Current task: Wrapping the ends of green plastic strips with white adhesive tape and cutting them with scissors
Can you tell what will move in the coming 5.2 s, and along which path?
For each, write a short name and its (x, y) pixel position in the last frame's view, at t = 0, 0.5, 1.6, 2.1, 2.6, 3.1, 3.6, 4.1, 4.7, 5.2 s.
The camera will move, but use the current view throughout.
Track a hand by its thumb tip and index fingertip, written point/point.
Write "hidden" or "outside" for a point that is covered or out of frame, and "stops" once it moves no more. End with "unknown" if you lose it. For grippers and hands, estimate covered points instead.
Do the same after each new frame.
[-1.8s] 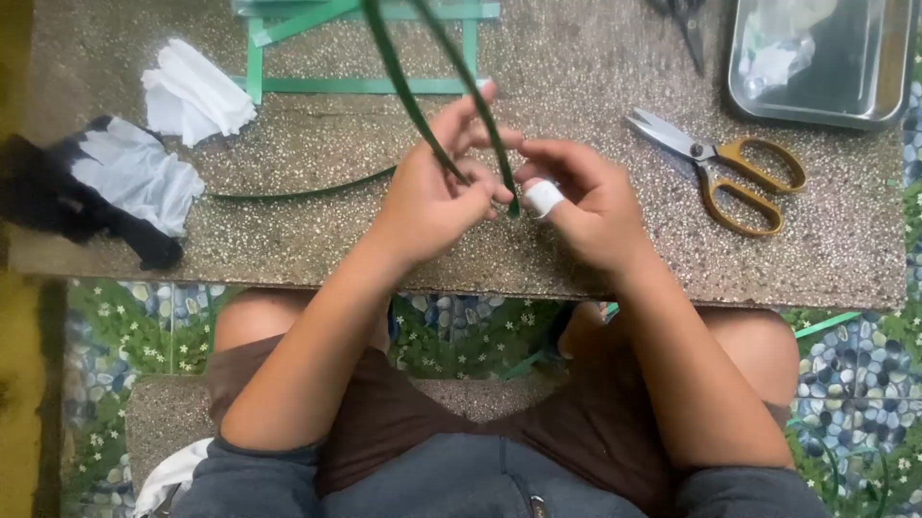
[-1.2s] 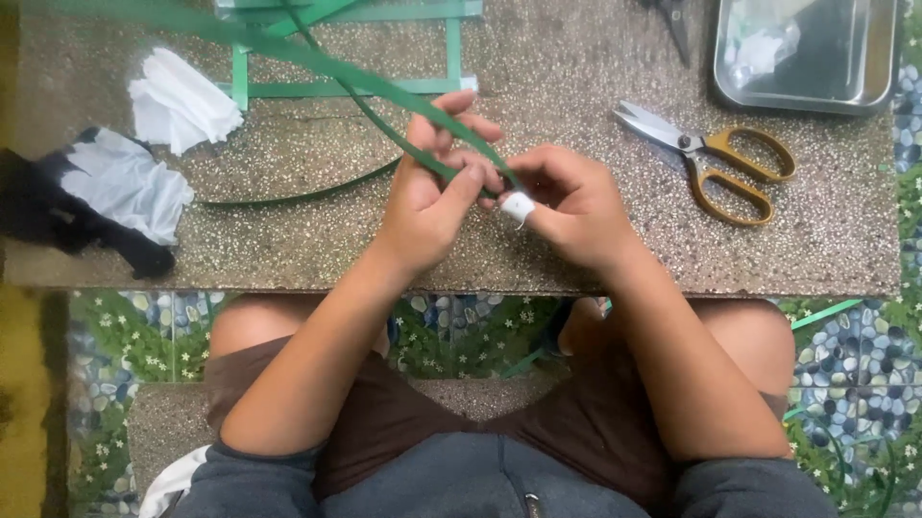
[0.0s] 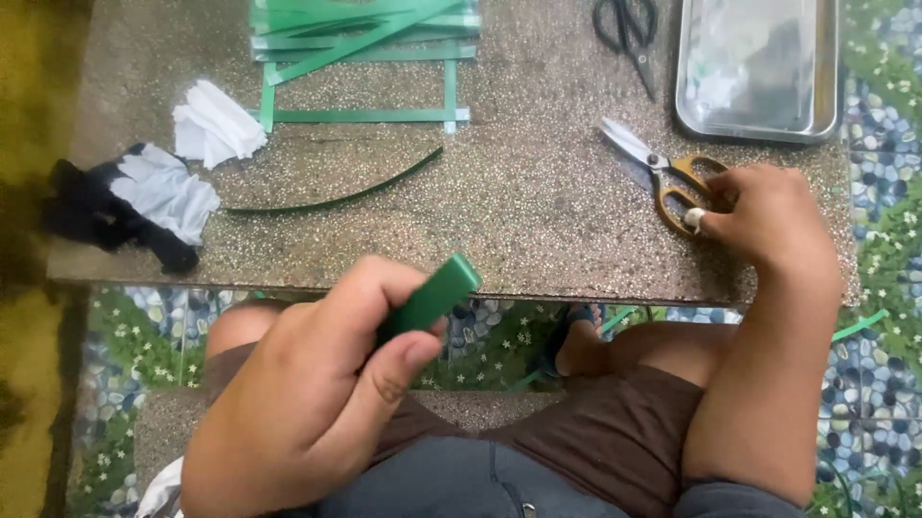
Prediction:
yellow-handled scissors: (673, 176) (647, 171) (538, 286) (541, 266) (543, 256) (547, 245) (545, 249) (539, 259) (538, 262) (530, 263)
green plastic strip: (432, 295) (474, 227) (447, 209) (474, 221) (474, 227) (478, 216) (483, 213) (481, 218) stops
left hand: (422, 338)/(433, 319) (475, 234)/(484, 238) (438, 220)/(456, 240) (468, 239)/(468, 243) (475, 247)/(470, 241) (477, 242)/(474, 238) (476, 232)/(485, 224) (461, 226)/(482, 229) (471, 228)/(465, 258) (460, 219)/(484, 239)
right hand: (689, 218)/(709, 186) (651, 221)/(642, 188) (557, 326)/(497, 320) (562, 313)/(499, 294) (566, 283)/(505, 284) (576, 264)/(508, 267) (572, 273)/(501, 275) (567, 283)/(492, 277) (566, 290)/(491, 285) (558, 282)/(485, 288)

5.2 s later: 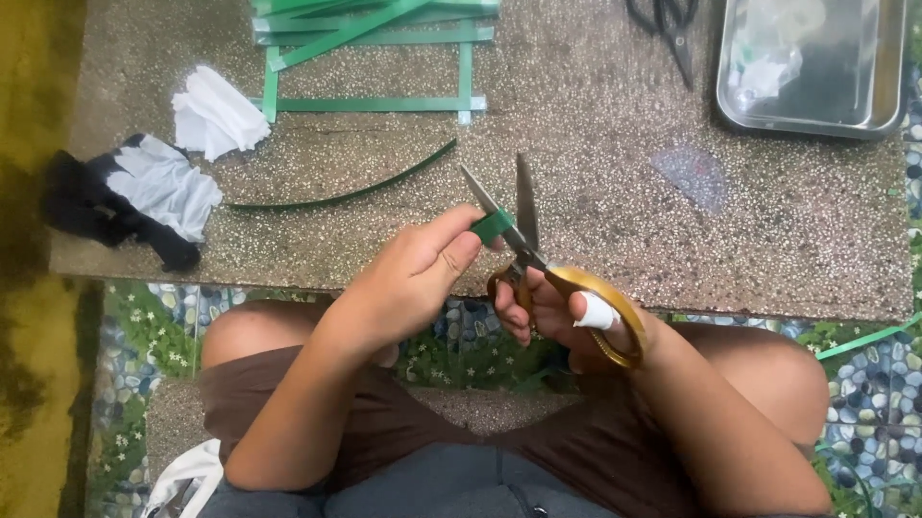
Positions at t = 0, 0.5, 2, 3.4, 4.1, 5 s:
yellow-handled scissors: (549, 275) (539, 287) (532, 292) (534, 293) (541, 296) (552, 298)
green plastic strip: (491, 226) (490, 238) (478, 231) (487, 235) (503, 250) (513, 259)
left hand: (473, 229)/(499, 248) (471, 232)/(502, 261) (469, 230)/(452, 279) (482, 231)/(462, 281) (496, 248)/(476, 290) (507, 261)/(477, 293)
right hand: (580, 299)/(498, 298) (561, 334)/(500, 309) (507, 325)/(531, 343) (519, 327)/(542, 331) (517, 331)/(542, 343) (523, 318)/(522, 342)

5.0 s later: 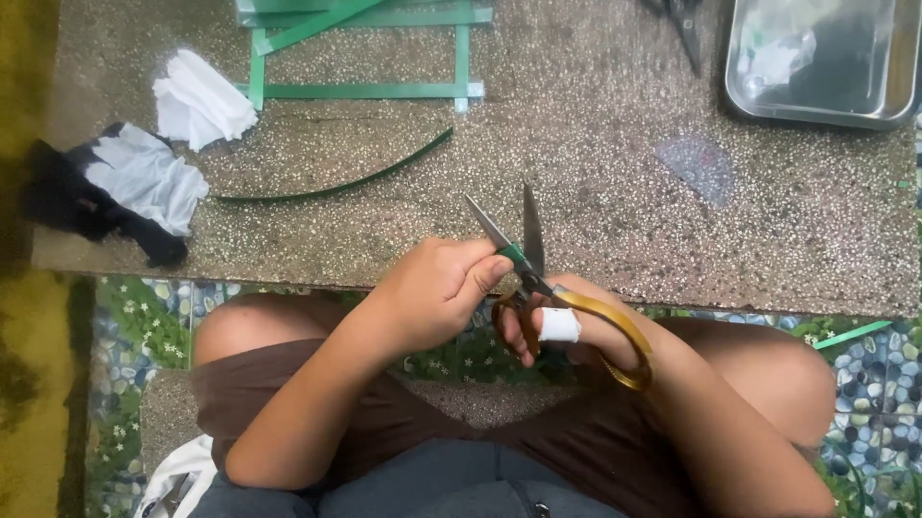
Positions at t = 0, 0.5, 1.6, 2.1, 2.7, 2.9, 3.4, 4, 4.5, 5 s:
green plastic strip: (511, 256) (502, 243) (503, 247) (519, 263) (520, 261) (500, 249) (516, 256) (512, 254) (500, 241) (513, 247)
left hand: (505, 259)/(474, 291) (496, 242)/(469, 284) (499, 250)/(471, 291) (514, 259)/(482, 299) (519, 254)/(489, 299) (495, 251)/(474, 292) (516, 258)/(486, 294) (508, 257)/(482, 297) (497, 244)/(474, 289) (509, 245)/(477, 297)
right hand: (521, 318)/(521, 341) (502, 317)/(527, 352) (530, 332)/(545, 356) (511, 335)/(515, 348) (506, 329)/(517, 344) (527, 337)/(559, 365) (502, 324)/(514, 350) (510, 335)/(537, 375) (514, 328)/(550, 356) (535, 336)/(524, 344)

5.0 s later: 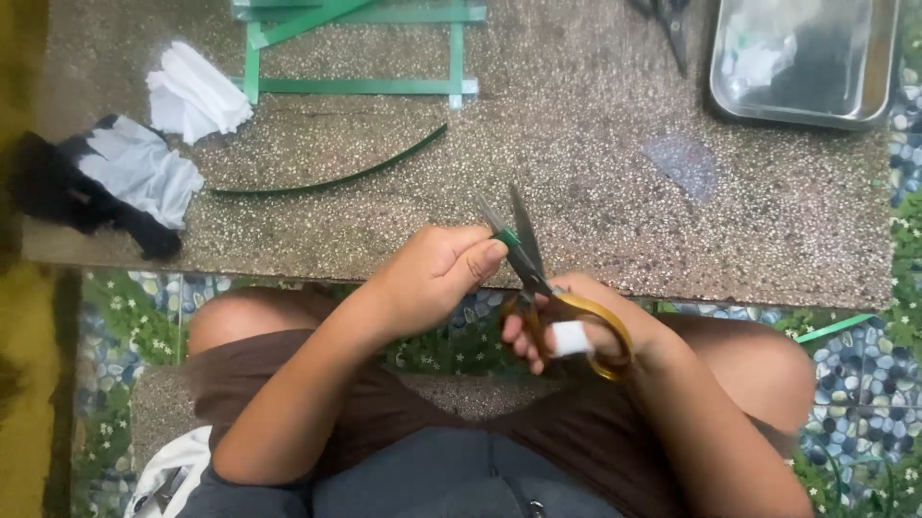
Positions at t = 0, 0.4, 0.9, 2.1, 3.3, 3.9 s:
yellow-handled scissors: (550, 295) (559, 300) (544, 355) (494, 499) (485, 466) (567, 435)
green plastic strip: (506, 239) (506, 239) (502, 285) (482, 449) (467, 427) (441, 389)
left hand: (502, 237)/(471, 287) (505, 235)/(472, 290) (497, 284)/(459, 324) (480, 457)/(432, 482) (466, 428)/(416, 463) (435, 393)/(383, 429)
right hand: (527, 325)/(516, 334) (569, 336)/(519, 337) (617, 394)/(518, 383) outside/(450, 512) (521, 516)/(489, 497) (566, 504)/(518, 435)

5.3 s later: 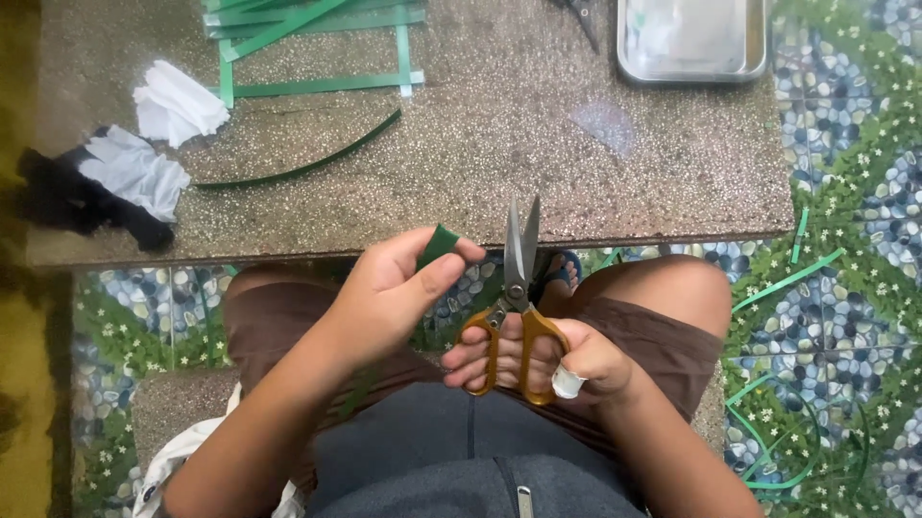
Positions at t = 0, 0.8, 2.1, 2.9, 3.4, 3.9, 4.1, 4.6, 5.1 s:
yellow-handled scissors: (516, 309) (509, 307) (686, 117) (654, 100) stops
green plastic strip: (434, 255) (449, 257) (423, 170) (439, 196) (449, 163) (437, 186) (451, 150) (441, 159) (447, 146)
left hand: (458, 257)/(475, 254) (502, 251)/(503, 233) (432, 83)/(458, 85) (453, 140)/(464, 155) (461, 155)/(476, 167) (446, 149)/(475, 156) (449, 148)/(469, 156) (435, 139)/(467, 159) (444, 145)/(465, 158)
right hand: (559, 394)/(470, 332) (535, 399)/(482, 318) (685, 156)/(703, 130) (460, 136)/(451, 108) (458, 140)/(450, 128) (459, 134)/(454, 128) (462, 131)/(455, 115) (465, 140)/(453, 117) (463, 142)/(461, 131)

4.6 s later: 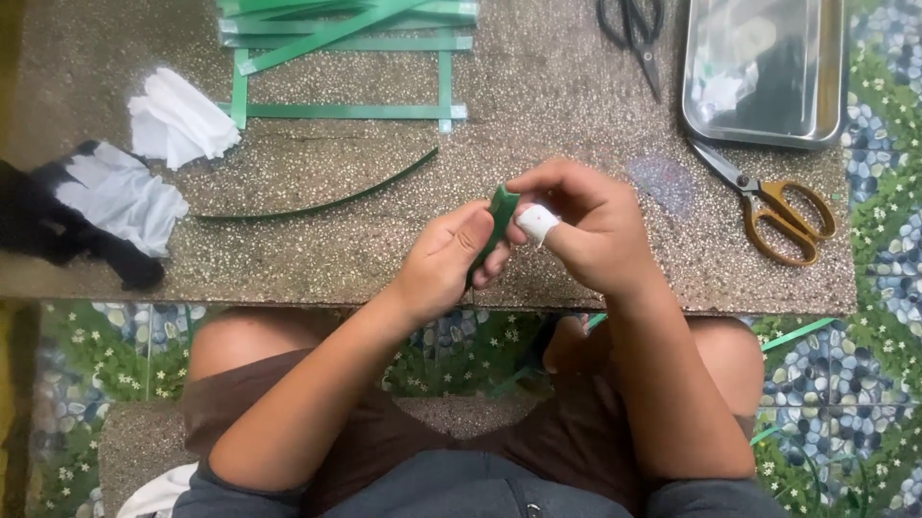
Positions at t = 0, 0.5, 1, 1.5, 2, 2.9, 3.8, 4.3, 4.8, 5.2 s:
green plastic strip: (490, 233) (497, 218) (496, 234) (486, 253) (499, 212) (447, 271) (450, 275) (455, 272) (452, 263) (451, 264)
green plastic strip piece: hidden hidden hidden hidden hidden (541, 270) (519, 263) (506, 263) (500, 259) (495, 261)
left hand: (484, 209)/(517, 231) (495, 217)/(515, 230) (493, 215)/(515, 232) (493, 202)/(511, 213) (497, 221)/(512, 222) (458, 186)/(486, 200) (461, 188)/(486, 200) (498, 210)/(497, 199) (510, 220)/(503, 200) (491, 207)/(491, 201)
right hand: (522, 215)/(511, 190) (519, 218)/(518, 205) (522, 214)/(522, 202) (527, 208)/(524, 196) (523, 207)/(517, 194) (528, 190)/(519, 185) (523, 197)/(489, 179) (511, 192)/(477, 174) (512, 205)/(500, 184) (510, 218)/(500, 195)

